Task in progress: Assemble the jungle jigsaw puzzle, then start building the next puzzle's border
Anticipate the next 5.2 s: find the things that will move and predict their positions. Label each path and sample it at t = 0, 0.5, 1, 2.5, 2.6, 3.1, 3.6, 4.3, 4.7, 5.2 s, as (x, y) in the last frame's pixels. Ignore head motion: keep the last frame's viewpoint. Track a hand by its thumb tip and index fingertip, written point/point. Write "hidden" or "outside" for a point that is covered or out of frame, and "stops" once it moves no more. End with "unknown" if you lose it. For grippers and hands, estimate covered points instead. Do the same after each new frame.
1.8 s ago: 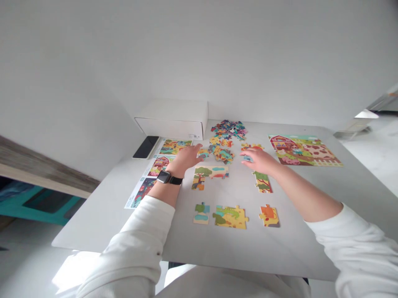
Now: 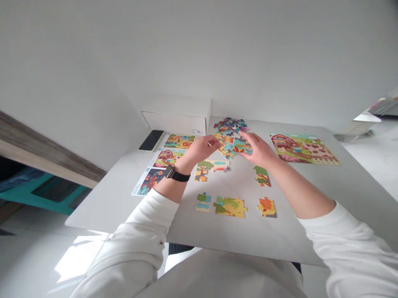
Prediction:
teal corner puzzle piece with red plant: (241, 147) (234, 170) (231, 173) (187, 197) (187, 198) (195, 200) stops
puzzle piece with green treetop and blue cloud: (203, 202) (203, 202) (203, 202) (203, 202) (203, 202) (212, 203) stops
left hand: (220, 145)/(218, 146) (229, 172)/(225, 176) (231, 171)/(224, 172) (186, 196)/(182, 193) (186, 199)/(183, 194) (192, 198)/(191, 194) (195, 207)/(196, 196) stops
right hand: (240, 152)/(237, 131) (240, 177)/(236, 158) (237, 180)/(233, 164) (210, 213)/(207, 199) (209, 212)/(206, 199) (218, 211)/(213, 199) (224, 213)/(217, 194) (231, 211)/(221, 195) stops

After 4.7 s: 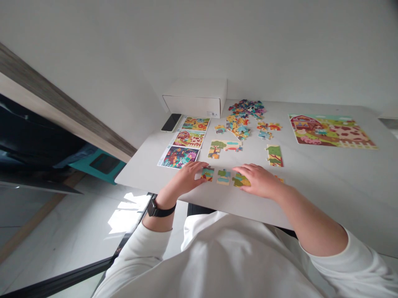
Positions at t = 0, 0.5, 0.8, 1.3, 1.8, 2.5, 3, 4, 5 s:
puzzle piece with green treetop and blue cloud: (223, 176) (223, 176) (223, 176) (223, 177) (224, 176) (223, 176) (229, 173) (247, 155) (267, 148)
left hand: (207, 179)/(209, 168) (206, 178)/(209, 168) (206, 179)/(209, 168) (206, 179)/(209, 168) (206, 179)/(209, 168) (217, 181)/(217, 178) (221, 175)/(222, 174) (247, 149)/(243, 147) (256, 151)/(264, 146)
right hand: (242, 185)/(232, 171) (242, 186)/(232, 171) (239, 185)/(231, 170) (228, 185)/(222, 171) (228, 184)/(221, 170) (228, 183)/(219, 169) (231, 171)/(227, 170) (255, 161)/(250, 148) (267, 154)/(265, 141)

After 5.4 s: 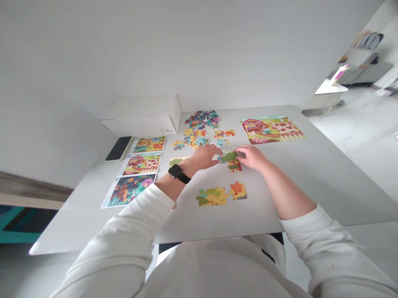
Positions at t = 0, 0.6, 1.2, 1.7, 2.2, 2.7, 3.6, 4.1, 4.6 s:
left hand: (218, 162)/(221, 156) (217, 161)/(221, 158) (219, 161)/(224, 158) (219, 160)/(223, 158) (219, 160)/(224, 157) (177, 154)/(180, 151) (173, 162)/(175, 166) stops
right hand: (237, 157)/(232, 153) (234, 160)/(230, 158) (233, 161)/(230, 158) (233, 162)/(230, 158) (234, 161)/(230, 157) (234, 161)/(230, 157) (215, 150)/(215, 145) (210, 139)/(212, 136) (205, 152)/(208, 143)

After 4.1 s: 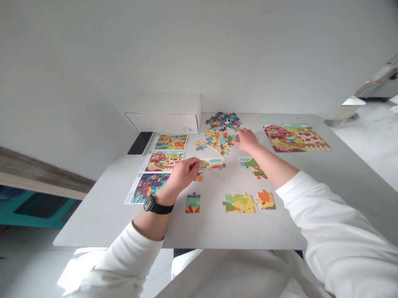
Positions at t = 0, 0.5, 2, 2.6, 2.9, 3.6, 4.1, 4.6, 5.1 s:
yellow-orange puzzle piece with red leaves: hidden hidden hidden hidden hidden (214, 138) (213, 160) (224, 170) (227, 171)
left hand: (200, 163)/(201, 168) (201, 165)/(202, 168) (201, 165)/(205, 167) (202, 166)/(206, 166) (202, 166)/(206, 166) (201, 161)/(201, 159) (212, 166)/(206, 168) (225, 175)/(217, 176) (226, 174)/(219, 184)
right hand: (232, 142)/(235, 139) (226, 154)/(229, 146) (219, 138)/(216, 131) (230, 142)/(223, 134) (225, 144)/(221, 134) (212, 143)/(209, 138) (223, 155)/(220, 149) (232, 173)/(231, 174) (240, 166)/(239, 170)

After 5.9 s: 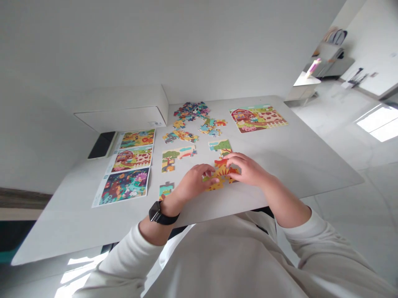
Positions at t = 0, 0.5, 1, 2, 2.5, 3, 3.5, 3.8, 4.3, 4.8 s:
yellow puzzle section with green crocodile: (215, 183) (209, 183) (206, 182) (207, 182) hidden hidden hidden hidden (207, 183) (201, 183)
yellow-orange puzzle piece with red leaves: (223, 170) (225, 177) (224, 178) stops
left hand: (218, 179)/(214, 176) (207, 188)/(212, 181) (205, 188)/(209, 180) (210, 188)/(220, 181) (212, 186)/(218, 180) (210, 186)/(219, 181) (210, 187)/(221, 181) (209, 187)/(220, 182) (212, 182)/(218, 174) unknown
right hand: (228, 174)/(226, 170) (230, 182)/(226, 178) (227, 184)/(224, 178) (232, 180)/(227, 175) (232, 180)/(227, 177) (232, 180)/(227, 176) (232, 180)/(226, 176) (232, 181)/(227, 180) (233, 176)/(227, 175) (239, 161)/(234, 161)

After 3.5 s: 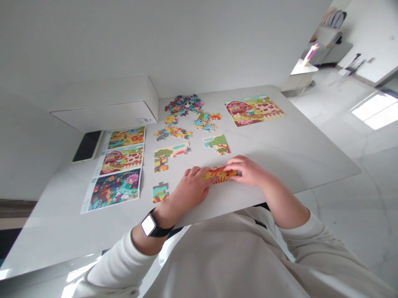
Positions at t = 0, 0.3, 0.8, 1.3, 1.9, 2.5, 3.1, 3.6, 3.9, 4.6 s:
right hand: (229, 177)/(222, 173) (229, 177)/(223, 177) (229, 173)/(223, 172) (235, 157)/(230, 158) (223, 130)/(220, 131) (214, 131)/(214, 126) (206, 126)/(205, 121) (204, 124)/(203, 115) (204, 125)/(202, 116) (202, 118)/(202, 112)

